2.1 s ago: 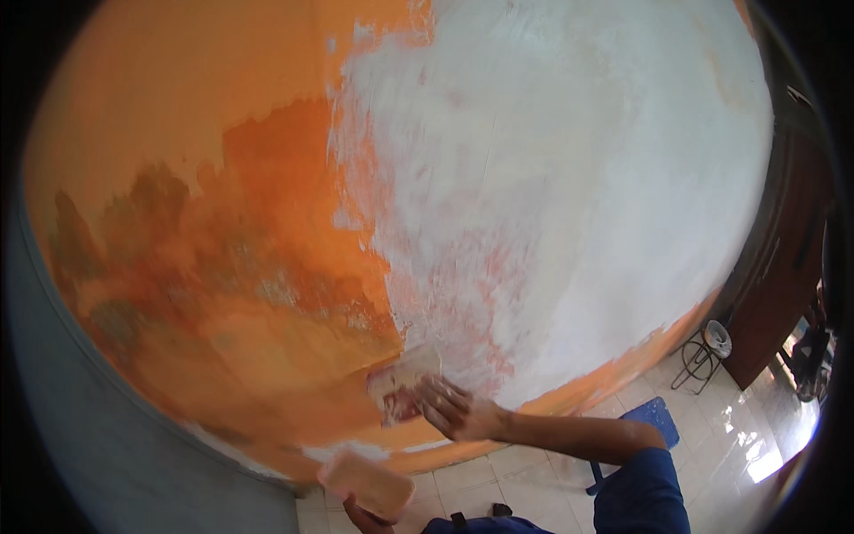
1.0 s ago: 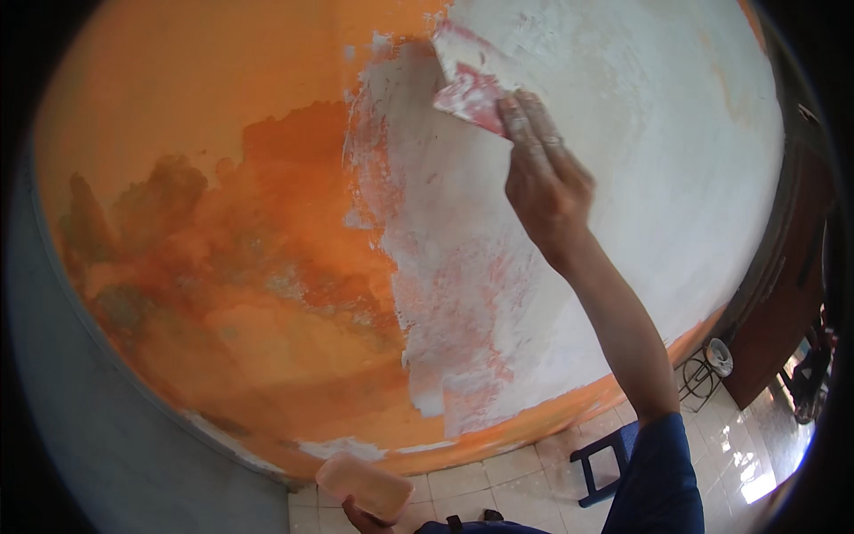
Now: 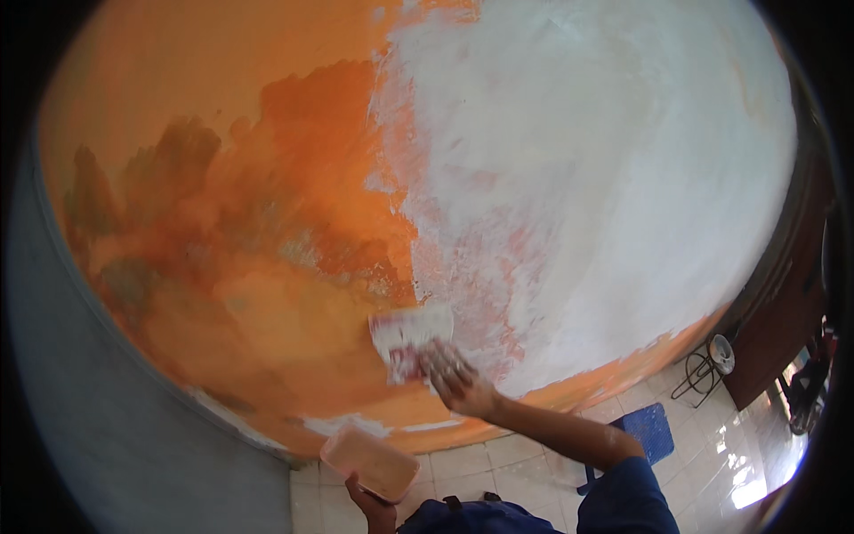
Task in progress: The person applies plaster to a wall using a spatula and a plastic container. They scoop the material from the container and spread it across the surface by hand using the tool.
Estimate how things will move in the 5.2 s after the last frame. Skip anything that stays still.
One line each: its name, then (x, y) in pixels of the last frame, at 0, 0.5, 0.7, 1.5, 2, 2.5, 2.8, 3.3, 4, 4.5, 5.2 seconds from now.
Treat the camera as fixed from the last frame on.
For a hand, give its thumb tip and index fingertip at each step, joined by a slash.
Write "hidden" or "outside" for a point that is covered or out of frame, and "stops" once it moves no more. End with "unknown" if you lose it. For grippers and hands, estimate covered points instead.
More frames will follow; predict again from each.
pink plastic plaster container: (370, 463) (368, 466) (368, 469) (392, 472) (426, 472) (433, 458) (447, 456) (431, 457) (411, 464) stops
red plaster-covered spatula: (411, 342) (392, 275) (380, 216) (459, 423) (480, 447) (473, 445) (465, 427) (470, 445) (442, 456) (439, 466) (446, 466)
left hand: (350, 474)/(362, 453) (349, 476)/(359, 458) (350, 477)/(358, 459) (366, 484)/(375, 461) (397, 482)/(403, 460) (424, 474)/(407, 456) (442, 466)/(419, 454) (432, 470)/(404, 463) (417, 480)/(381, 460) stops
right hand: (441, 371)/(430, 353) (434, 260)/(423, 249) (428, 186)/(417, 173) (481, 442)/(478, 418) (493, 448)/(500, 446) (492, 456)/(489, 438) (486, 442)/(483, 416) (487, 461)/(487, 438) (453, 474)/(451, 459) (453, 484)/(454, 471) (451, 473)/(459, 467)

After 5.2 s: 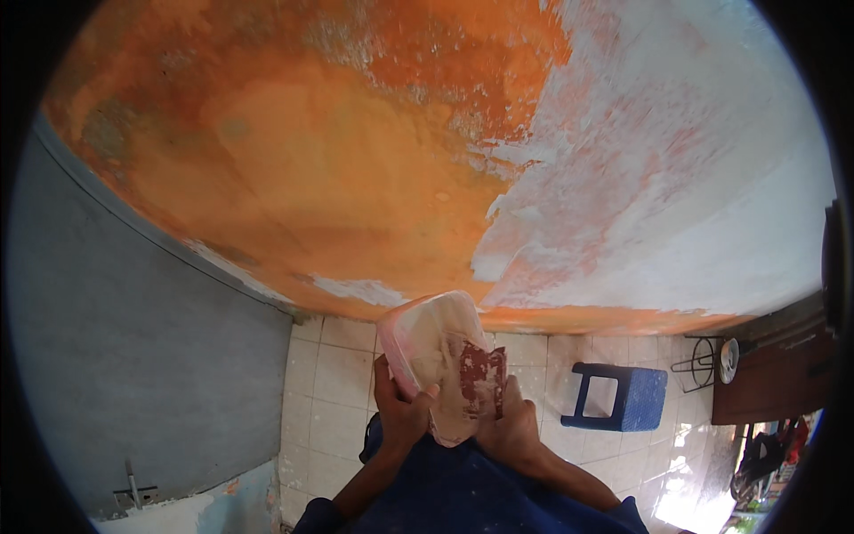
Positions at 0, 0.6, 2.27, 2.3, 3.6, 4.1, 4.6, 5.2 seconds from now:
pink plastic plaster container: (435, 363) (428, 351) (412, 320) (410, 323) (391, 325) (375, 333) (363, 338) (362, 336)
red plaster-covered spatula: (478, 382) (510, 352) (418, 79) (406, 84) outside outside outside (438, 110)
left hand: (432, 388)/(402, 352) (402, 359)/(414, 336) (374, 317)/(403, 307) (372, 318)/(402, 307) (355, 322)/(380, 308) (345, 329)/(371, 315) (335, 341)/(359, 325) (332, 336)/(356, 320)
right hand: (482, 393)/(492, 387) (530, 368)/(521, 346) (423, 144)/(416, 94) (434, 145)/(420, 85) (385, 73)/(396, 18) (463, 76)/outside (588, 38)/outside (468, 184)/(436, 114)

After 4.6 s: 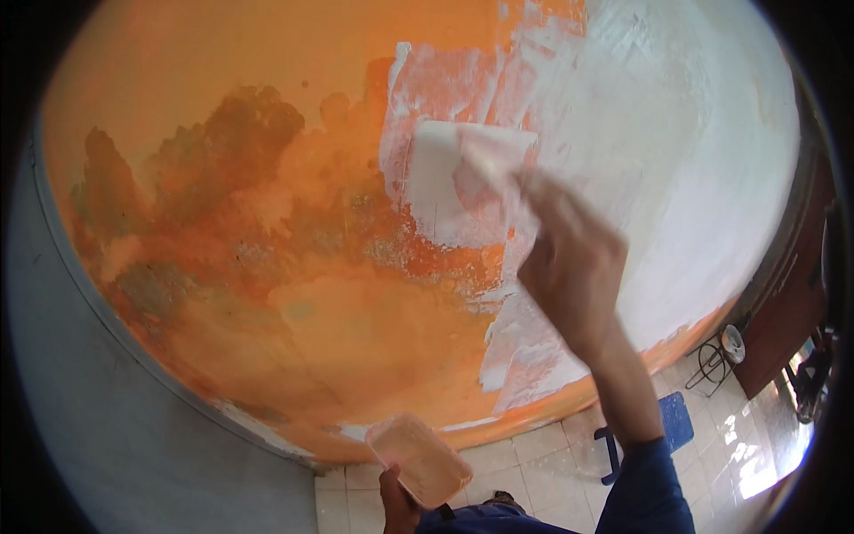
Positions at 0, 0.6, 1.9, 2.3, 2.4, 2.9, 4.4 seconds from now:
pink plastic plaster container: (419, 459) (416, 459) (399, 464) (400, 462) (398, 461) (392, 473) (375, 470)
red plaster-covered spatula: (491, 174) (466, 284) (477, 321) (473, 319) (456, 359) (543, 272) (484, 340)
left hand: (398, 466)/(410, 451) (393, 463)/(406, 448) (375, 468)/(389, 453) (378, 465)/(391, 452) (376, 466)/(389, 452) (370, 477)/(384, 463) (352, 477)/(367, 462)
right hand: (539, 236)/(516, 190) (491, 321)/(469, 287) (504, 339)/(492, 315) (473, 345)/(471, 325) (464, 378)/(461, 356) (548, 295)/(541, 287) (486, 352)/(489, 347)

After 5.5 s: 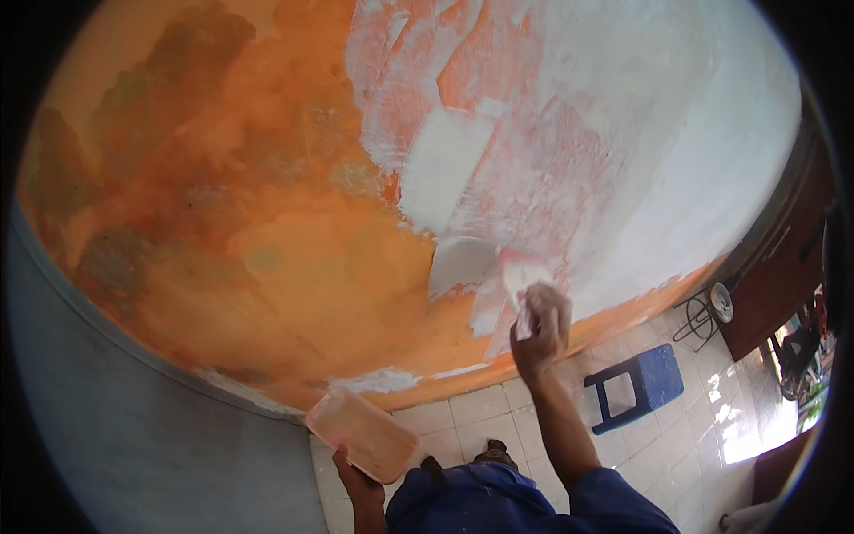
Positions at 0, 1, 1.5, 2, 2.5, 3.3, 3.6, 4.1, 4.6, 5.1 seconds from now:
red plaster-covered spatula: (526, 283) (453, 259) (516, 273) (454, 338) (506, 274) (446, 304) (447, 367) (462, 337) (503, 336) (459, 369)
right hand: (526, 300)/(529, 299) (455, 280)/(458, 267) (518, 289)/(521, 277) (453, 352)/(453, 342) (504, 293)/(509, 298) (438, 325)/(438, 312) (459, 381)/(453, 369) (456, 354)/(453, 337) (497, 351)/(497, 340) (466, 378)/(460, 365)

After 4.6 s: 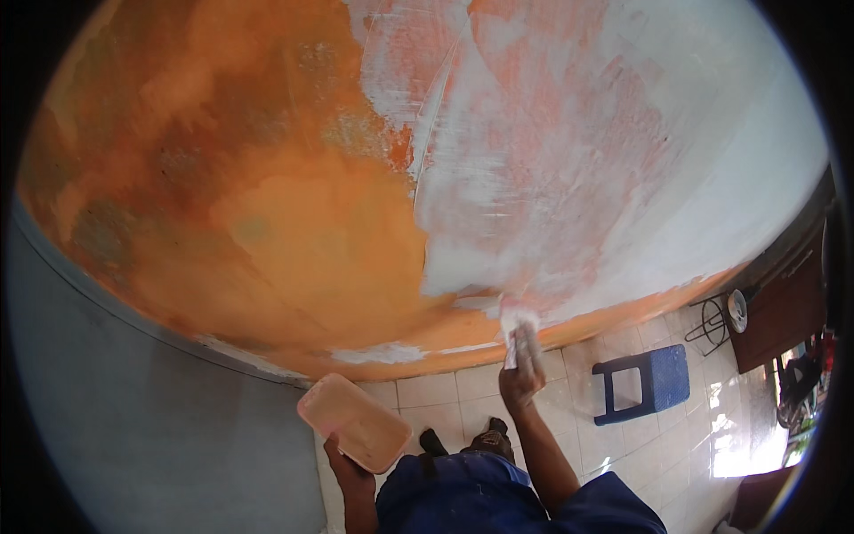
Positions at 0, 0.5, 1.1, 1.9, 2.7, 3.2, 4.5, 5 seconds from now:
pink plastic plaster container: (354, 423) (363, 413) (357, 422) (359, 422) (351, 422) (347, 423) (338, 423) (339, 411)
red plaster-covered spatula: (518, 326) (467, 351) (467, 313) (509, 307) (463, 328) (486, 296) (469, 281) (405, 335)
left hand: (332, 433)/(343, 416) (339, 424)/(351, 407) (334, 432)/(345, 414) (334, 433)/(344, 416) (331, 433)/(339, 415) (326, 433)/(335, 417) (318, 434)/(328, 416) (315, 427)/(326, 408)
right hand: (509, 341)/(511, 330) (473, 361)/(468, 348) (462, 331)/(456, 312) (504, 334)/(503, 315) (464, 351)/(458, 333) (479, 328)/(474, 313) (469, 314)/(470, 298) (419, 360)/(403, 341)

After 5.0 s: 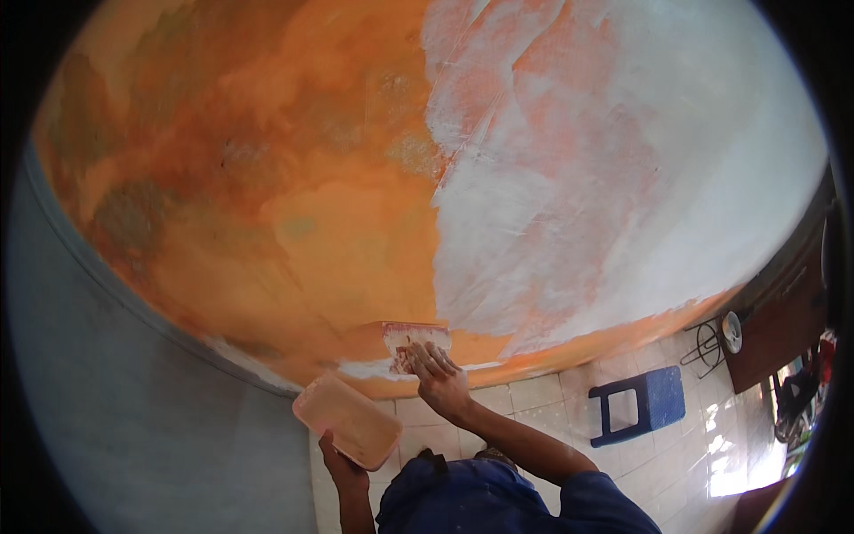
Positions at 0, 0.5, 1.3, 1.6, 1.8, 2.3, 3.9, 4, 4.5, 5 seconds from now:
pink plastic plaster container: (347, 421) (340, 434) (345, 420) (344, 418) (337, 420) (337, 422) (325, 432) (331, 431) (322, 432) (328, 424)
red plaster-covered spatula: (415, 346) (470, 320) (487, 105) (415, 278) (396, 322) (390, 309) (538, 138) (529, 173) (449, 291) (417, 371)
left hand: (323, 434)/(333, 418) (319, 442)/(328, 426) (323, 430)/(333, 414) (322, 429)/(332, 411) (317, 429)/(327, 412) (317, 433)/(329, 416) (305, 443)/(315, 426) (308, 441)/(318, 424) (302, 443)/(311, 423) (308, 434)/(317, 418)
right hand: (427, 370)/(413, 351) (475, 346)/(464, 327) (505, 157)/(496, 118) (412, 319)/(404, 292) (432, 352)/(412, 324) (403, 346)/(393, 317) (512, 257)/(504, 210) (529, 240)/(532, 196) (487, 325)/(471, 301) (431, 392)/(421, 375)

